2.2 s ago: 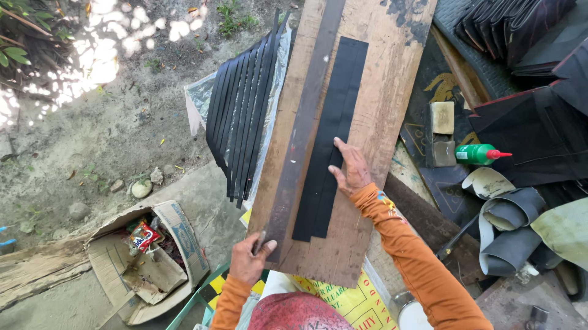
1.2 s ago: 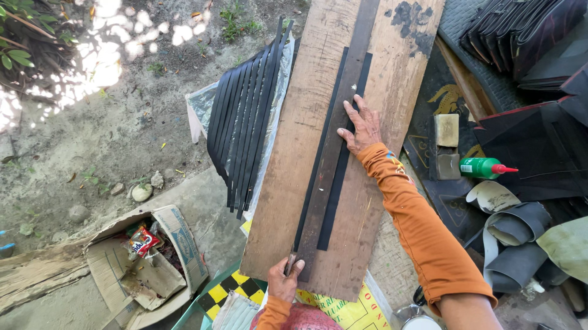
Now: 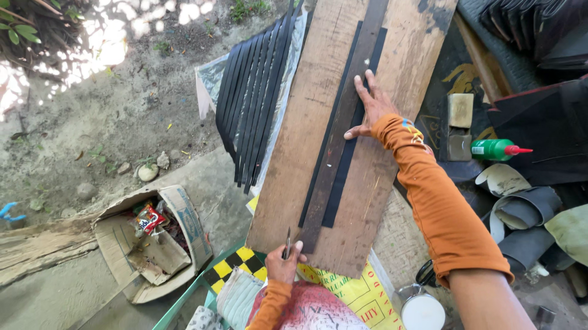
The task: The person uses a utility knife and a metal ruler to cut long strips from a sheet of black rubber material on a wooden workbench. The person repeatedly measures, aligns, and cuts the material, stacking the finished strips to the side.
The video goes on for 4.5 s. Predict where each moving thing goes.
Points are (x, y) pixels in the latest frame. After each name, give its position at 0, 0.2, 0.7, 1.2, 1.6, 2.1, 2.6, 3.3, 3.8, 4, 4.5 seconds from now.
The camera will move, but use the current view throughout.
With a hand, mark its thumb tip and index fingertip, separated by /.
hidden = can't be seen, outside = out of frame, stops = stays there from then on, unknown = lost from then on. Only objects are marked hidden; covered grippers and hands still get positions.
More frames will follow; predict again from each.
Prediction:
utility knife: (288, 246) (287, 244) (288, 240) (287, 238) (258, 247) (252, 260) (279, 252) (271, 230) (273, 229) stops
black rubber sheet: (347, 128) (349, 127) (350, 124) (349, 126) (349, 125) (344, 137) (341, 144) (343, 139) stops
left hand: (300, 245)/(298, 255) (300, 242)/(299, 254) (301, 239)/(298, 253) (301, 239)/(297, 255) (272, 240)/(265, 245) (286, 247)/(270, 250) (293, 248)/(275, 243) (286, 231)/(274, 231) (287, 230)/(275, 231) (288, 229)/(276, 230) (294, 232)/(276, 229)
right hand: (348, 139)/(359, 77) (351, 143)/(359, 76) (350, 144)/(359, 76) (343, 141)/(361, 76) (348, 132)/(364, 74) (387, 35)/(388, 26) (383, 37)/(386, 34) (385, 31)/(388, 28) (384, 31)/(388, 30) (385, 29)/(387, 28) (366, 72)/(370, 47)

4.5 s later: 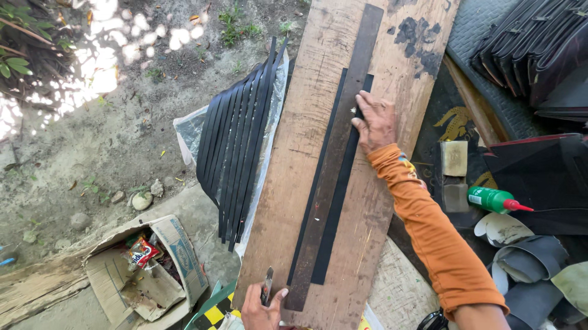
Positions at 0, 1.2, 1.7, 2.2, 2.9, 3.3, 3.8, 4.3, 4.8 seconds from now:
long metal ruler: (334, 157) (306, 134) (307, 147) (301, 151) (334, 134) (338, 134) (340, 126) stops
utility knife: (267, 286) (251, 288) hidden hidden (288, 259) (289, 258) (290, 254) stops
black rubber sheet: (336, 179) (339, 178) (343, 147) (345, 131) (345, 131) (344, 136) (344, 134) (345, 128) (346, 125)
left hand: (285, 290)/(266, 287) (267, 290)/(260, 283) (271, 275)/(264, 269) (270, 283)/(263, 278) (303, 264)/(296, 255) (302, 259)/(297, 253) (302, 256)/(295, 253) (300, 254)/(288, 270) (300, 252)/(288, 269)
right hand: (356, 122)/(359, 98) (366, 84)/(387, 58) (363, 42)/(384, 9) (373, 28)/(397, 6) (371, 118)/(380, 96) (352, 93)/(362, 57) (353, 93)/(361, 59) (351, 91)/(360, 57) (349, 117)/(363, 55)

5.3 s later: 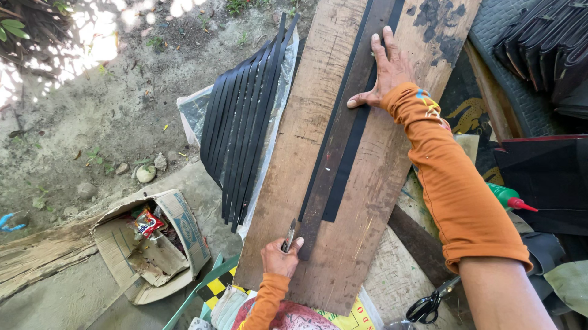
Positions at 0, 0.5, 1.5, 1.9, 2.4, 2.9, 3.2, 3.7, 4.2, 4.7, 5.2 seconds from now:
long metal ruler: (345, 116) (348, 109) (351, 109) (351, 106) (353, 106) (352, 106) (351, 105) (349, 109) (349, 111) (353, 105) (352, 103)
utility knife: (290, 237) (278, 198) (366, 14) (367, 14) (367, 16) (367, 14) (366, 15) (359, 37) (356, 54) (340, 105) (340, 107)
left hand: (301, 239)/(288, 255) (278, 197)/(279, 204) (366, 15)/(366, 19) (364, 18)/(362, 27) (368, 19)/(365, 25) (369, 19)/(365, 25) (368, 23)/(364, 29) (360, 45)/(358, 50) (373, 74)/(356, 70) (343, 109)/(341, 111) (342, 116)/(340, 120)
right hand: (350, 107)/(377, 35) (357, 74)/(376, 30) (365, 80)/(382, 12) (365, 85)/(381, 10) (364, 87)/(381, 12) (364, 86)/(381, 12) (365, 85)/(379, 11) (366, 83)/(380, 11) (372, 85)/(365, 22) (364, 84)/(366, 23) (365, 83)/(382, 4)

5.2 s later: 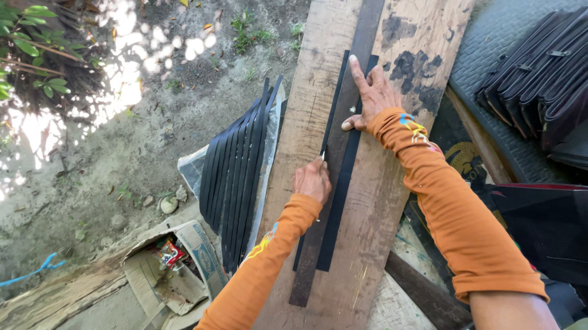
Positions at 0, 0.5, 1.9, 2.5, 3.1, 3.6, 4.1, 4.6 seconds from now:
utility knife: (322, 158) (341, 69) (331, 119) (331, 133) (333, 126) (327, 146) (320, 170) (319, 175)
left hand: (324, 167)/(324, 170) (344, 66)/(342, 73) (332, 123)/(331, 125) (334, 136)/(333, 132) (344, 135)/(335, 136) (328, 152)/(327, 146) (323, 177)/(324, 177) (321, 180)/(321, 181)
right hand: (347, 131)/(354, 58) (346, 132)/(359, 59) (345, 130)/(356, 59) (348, 128)/(345, 57) (350, 147)/(339, 93) (341, 151)/(338, 93) (339, 175)/(336, 134) (333, 214)/(335, 156)

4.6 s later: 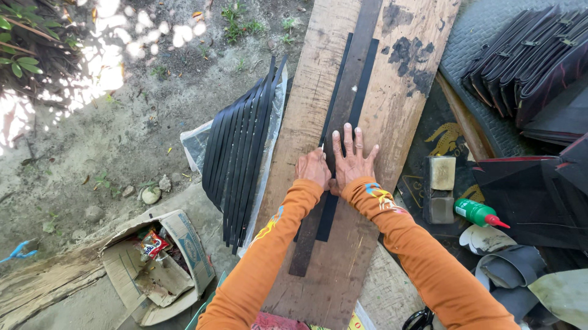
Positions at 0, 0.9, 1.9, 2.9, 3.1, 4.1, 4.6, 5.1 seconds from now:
long metal ruler: (338, 131) (334, 147) (335, 149) (332, 155) (333, 155) (334, 144) (337, 142) (333, 150)
utility knife: (322, 149) (314, 195) (296, 259) (292, 236) (287, 237) (317, 170) (319, 169) (299, 239)
left hand: (324, 154)/(323, 156) (314, 202)/(314, 199) (297, 269)/(298, 265) (297, 244)/(294, 241) (295, 244)/(292, 242) (317, 174)/(319, 168) (320, 174)/(320, 174) (296, 251)/(298, 245)
right hand: (333, 187)/(338, 131) (327, 235)/(327, 184) (316, 235)/(316, 182) (316, 234)/(325, 178) (316, 233)/(324, 178) (329, 215)/(334, 157) (330, 215)/(335, 157) (323, 216)/(334, 157)

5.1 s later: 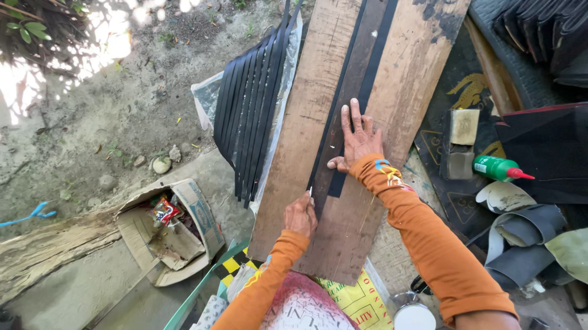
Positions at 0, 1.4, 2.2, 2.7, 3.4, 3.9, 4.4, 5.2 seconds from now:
long metal ruler: (346, 101) (352, 89) stops
utility knife: (310, 194) (321, 90) outside outside (348, 65) (332, 119) (315, 140) (280, 94)
narrow black rubber strip: hidden (362, 31) (362, 31) (362, 31) (362, 31) (362, 31) (340, 31) outside
left hand: (306, 205)/(308, 200) (323, 91)/(325, 102) outside outside (349, 68)/(349, 73) (330, 123)/(333, 133) (320, 143)/(315, 139) (314, 94)/(298, 86)
right hand: (334, 171)/(347, 108) (368, 55)/(383, 10) (368, 57)/outside (367, 61)/outside (365, 62)/outside (363, 63)/outside outside outside

